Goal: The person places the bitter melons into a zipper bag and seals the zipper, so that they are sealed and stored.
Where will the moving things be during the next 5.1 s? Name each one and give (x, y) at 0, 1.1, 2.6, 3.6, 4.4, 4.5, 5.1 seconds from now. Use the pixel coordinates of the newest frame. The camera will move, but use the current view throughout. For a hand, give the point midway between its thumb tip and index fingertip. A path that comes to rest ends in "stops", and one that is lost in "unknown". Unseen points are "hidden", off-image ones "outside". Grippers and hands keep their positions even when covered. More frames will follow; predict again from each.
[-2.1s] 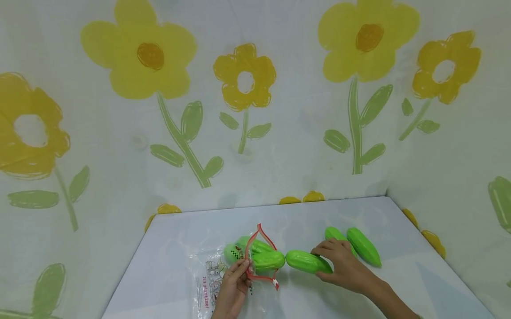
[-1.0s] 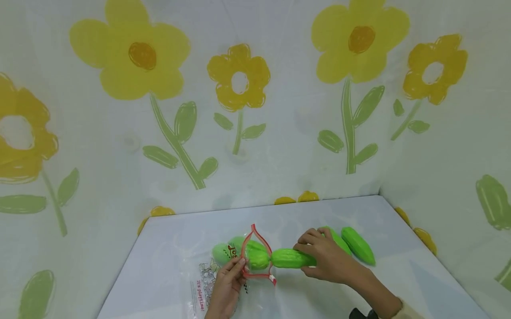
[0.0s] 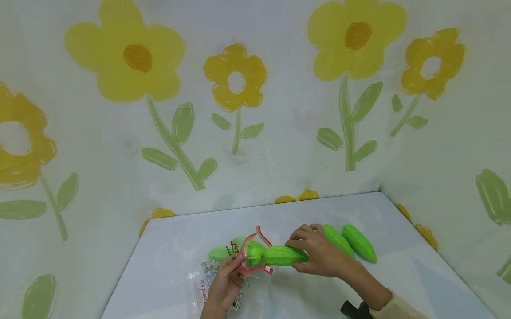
green toy bitter melon: (283, 256) (271, 258) (263, 263) (258, 264) (254, 266) stops
left hand: (240, 256) (242, 254) (237, 252) (235, 252) (226, 255) stops
right hand: (288, 259) (273, 262) (259, 268) (255, 268) (305, 244) (317, 240) (339, 239)

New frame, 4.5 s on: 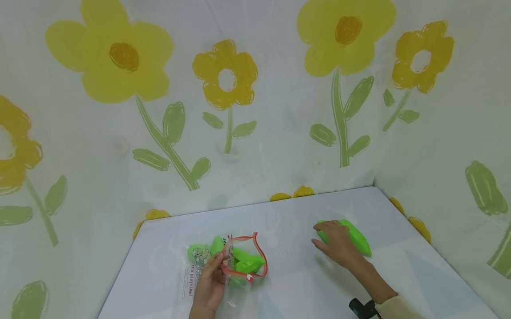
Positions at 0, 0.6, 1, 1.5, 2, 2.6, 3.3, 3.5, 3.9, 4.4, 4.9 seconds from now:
green toy bitter melon: (250, 264) (249, 265) (249, 264) (250, 265) (250, 265) (249, 266) (242, 264) (240, 263) (239, 261) (240, 261) (244, 262)
green toy bitter melon: (324, 233) (330, 236) (330, 234) (330, 234) (308, 247) (284, 263) (272, 266) (268, 266) (266, 262) (264, 260) (259, 251)
right hand: (312, 236) (334, 235) (334, 238) (334, 240) (312, 250) (290, 265) (277, 267) (273, 266) (270, 261) (266, 257) (260, 252)

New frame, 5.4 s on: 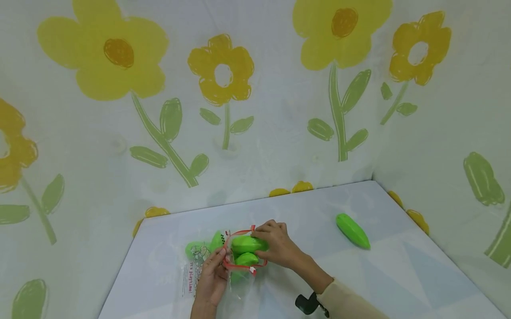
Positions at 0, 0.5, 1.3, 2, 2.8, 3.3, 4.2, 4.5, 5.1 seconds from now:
green toy bitter melon: (353, 230) (353, 230) (353, 230) (351, 228) (354, 230) (328, 235) (287, 250) (281, 250) (276, 255)
left hand: (223, 250) (222, 250) (223, 251) (222, 250) (225, 249) (227, 247) (230, 247) stops
right hand: (251, 246) (246, 247) (293, 235) (350, 230) (360, 237) (333, 241) (288, 256) (281, 257) (273, 260)

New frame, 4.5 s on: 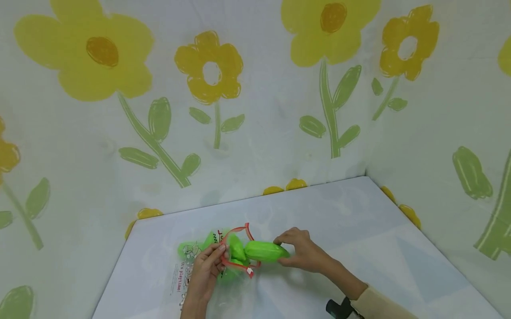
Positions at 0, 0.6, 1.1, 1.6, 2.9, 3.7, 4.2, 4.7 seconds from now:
green toy bitter melon: (266, 252) (259, 257) (253, 261) (249, 261) (244, 264) (238, 266) stops
left hand: (224, 246) (225, 245) (223, 246) (224, 247) (222, 246) (224, 249) (220, 252) (218, 256)
right hand: (274, 256) (265, 259) (259, 263) (254, 263) (241, 269) (234, 271) (247, 256) (253, 231)

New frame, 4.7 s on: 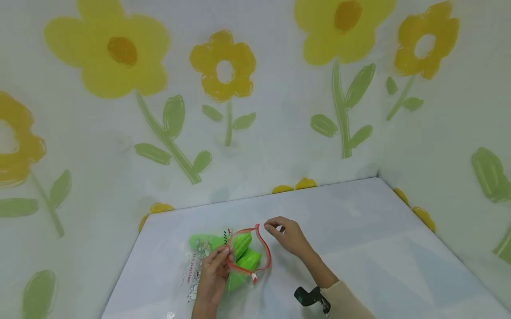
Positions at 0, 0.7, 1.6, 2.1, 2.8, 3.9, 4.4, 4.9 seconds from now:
clear zipper bag with red zip: (222, 259) (223, 264) (227, 266) (230, 266) (245, 236) (256, 231) stops
green toy bitter melon: (248, 262) (251, 264) (254, 271) (257, 274) (252, 256) (256, 252) (256, 254) hidden
left hand: (227, 250) (241, 256) (253, 296) (272, 314) (238, 274) (230, 272) (233, 279) (221, 270)
right hand: (262, 228) (257, 226) (264, 225) (267, 225) (288, 226) (303, 237) stops

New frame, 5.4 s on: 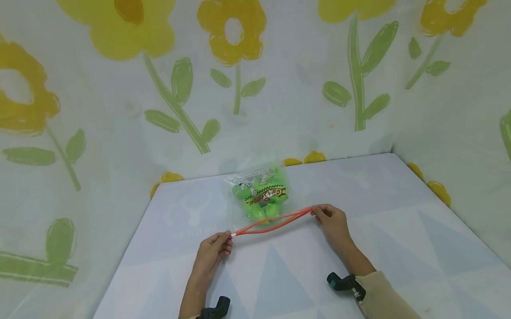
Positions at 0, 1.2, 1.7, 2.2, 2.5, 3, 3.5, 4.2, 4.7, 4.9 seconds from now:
right hand: (311, 209) (238, 239) (231, 236) (234, 235) (234, 236) (236, 235) (239, 234) (244, 232) (248, 230) (251, 229)

